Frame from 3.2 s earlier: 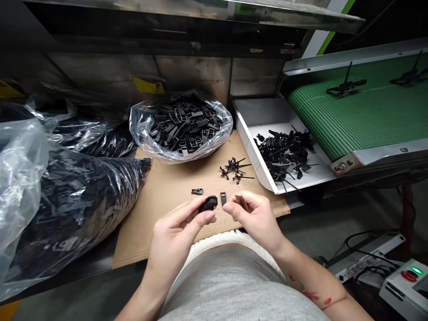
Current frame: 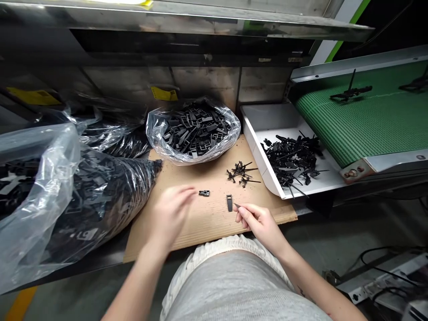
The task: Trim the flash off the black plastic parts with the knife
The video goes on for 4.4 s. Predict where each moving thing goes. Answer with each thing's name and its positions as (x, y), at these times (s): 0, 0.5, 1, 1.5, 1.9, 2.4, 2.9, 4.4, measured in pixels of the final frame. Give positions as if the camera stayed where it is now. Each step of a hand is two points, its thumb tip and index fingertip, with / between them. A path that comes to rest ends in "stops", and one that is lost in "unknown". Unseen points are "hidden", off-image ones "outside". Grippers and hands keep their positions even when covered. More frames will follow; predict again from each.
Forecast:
metal utility knife: (239, 208) (239, 208) (235, 211) (239, 207) (236, 210) (243, 208) (248, 208) (232, 215)
black curved plastic part: (204, 193) (220, 205) (222, 208) (223, 207) (222, 209) (221, 200) (219, 208) (217, 215)
right hand: (240, 209)/(235, 221) (242, 213)/(231, 208) (234, 219)/(223, 217) (242, 206)/(235, 219) (237, 208)/(236, 224) (239, 209)/(235, 222) (242, 206)/(232, 203) (231, 219)/(235, 239)

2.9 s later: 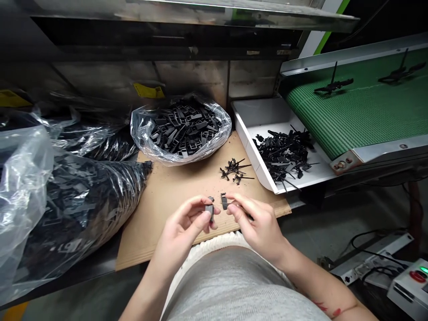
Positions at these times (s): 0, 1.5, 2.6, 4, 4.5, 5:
metal utility knife: (239, 208) (223, 216) (229, 213) (228, 217) (232, 215) (234, 227)
black curved plastic part: (209, 210) (206, 218) (209, 220) (215, 222) (210, 212) hidden
left hand: (209, 213)/(210, 206) (208, 222)/(213, 215) (202, 223)/(216, 216) (214, 226)/(223, 216) (214, 221)/(220, 211) (175, 207)/(176, 211)
right hand: (234, 206)/(224, 203) (222, 220)/(227, 241) (227, 220)/(226, 234) (227, 219)/(229, 230) (216, 209)/(217, 204) (224, 207)/(218, 206)

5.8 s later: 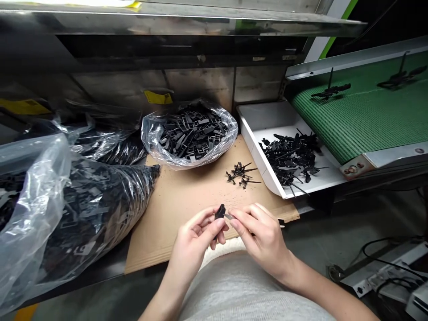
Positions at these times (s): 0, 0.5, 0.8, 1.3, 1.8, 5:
metal utility knife: (239, 220) (250, 225) (243, 218) (240, 216) (251, 208) (227, 190)
black plastic sprue: (329, 93) (329, 93) (329, 93) (329, 93) (329, 93) (215, 198)
right hand: (235, 223)/(227, 216) (245, 225)/(236, 222) (240, 221)/(233, 215) (240, 216)/(236, 219) (239, 208)/(235, 205) (219, 188)/(216, 192)

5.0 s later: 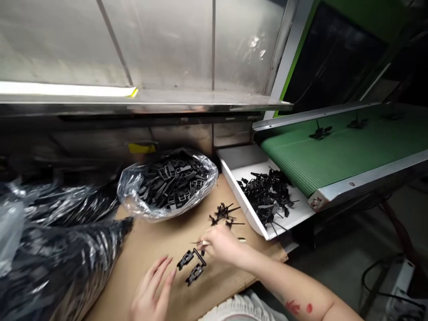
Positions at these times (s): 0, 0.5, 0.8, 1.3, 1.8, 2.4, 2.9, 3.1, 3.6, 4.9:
metal utility knife: (213, 242) (231, 261) (243, 240) (219, 287) (230, 278) (222, 285) (224, 257) (222, 271) (213, 279) outside
black plastic sprue: (199, 255) (207, 257) (223, 220) stops
black curved plastic part: (195, 274) (189, 277) (192, 277) (201, 285) (202, 289) (204, 291) (204, 281) (201, 274) (192, 283) (201, 291)
right hand: (204, 240)/(201, 246) (206, 255)/(207, 253) (227, 227)/(227, 222) (221, 295)/(209, 291) (227, 286)/(217, 278) (215, 287)/(227, 310) (215, 263)/(214, 267) (209, 275)/(205, 276) (220, 284)/(210, 283) outside

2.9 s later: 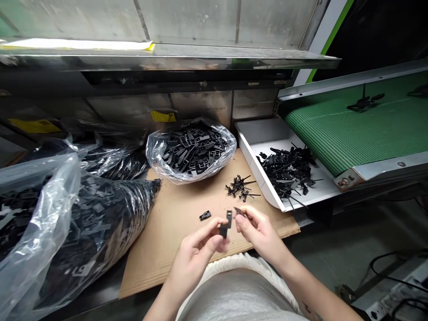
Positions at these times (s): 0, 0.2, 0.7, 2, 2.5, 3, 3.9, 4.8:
metal utility knife: (241, 214) (239, 225) (232, 229) (229, 274) (237, 232) (238, 236) (247, 232) (260, 238)
black curved plastic part: (223, 229) (220, 224) (213, 229) (221, 235) (226, 237) (228, 243) (225, 230) (225, 258)
left hand: (224, 235)/(229, 227) (220, 230)/(217, 226) (214, 235)/(219, 227) (216, 239)/(227, 232) (214, 242)/(230, 231) (221, 246)/(234, 234) (227, 236)/(229, 224) (226, 232)/(221, 264)
right hand: (233, 218)/(231, 221) (227, 226)/(223, 227) (238, 233)/(228, 231) (231, 263)/(231, 286) (238, 233)/(243, 256) (239, 237)/(243, 253) (251, 238)/(239, 231) (236, 263)/(238, 254)

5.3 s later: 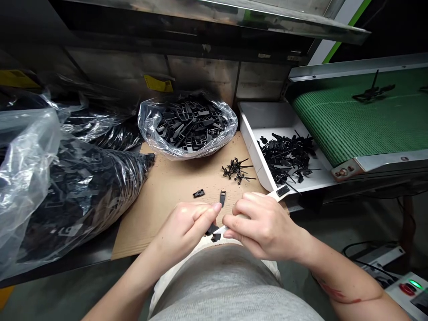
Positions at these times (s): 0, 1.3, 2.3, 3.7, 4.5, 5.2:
metal utility knife: (253, 212) (225, 200) (251, 196) (221, 223) (229, 213) (230, 216)
black curved plastic part: (213, 232) (215, 198) (219, 200) (220, 206) stops
left hand: (220, 205)/(211, 237) (217, 207)/(222, 186) (220, 209)/(225, 193) (216, 210)/(225, 200) stops
right hand: (225, 234)/(228, 227) (228, 206)/(221, 219) (234, 190)/(240, 205) (223, 227)/(225, 248) (229, 218)/(221, 217) (230, 221)/(219, 219)

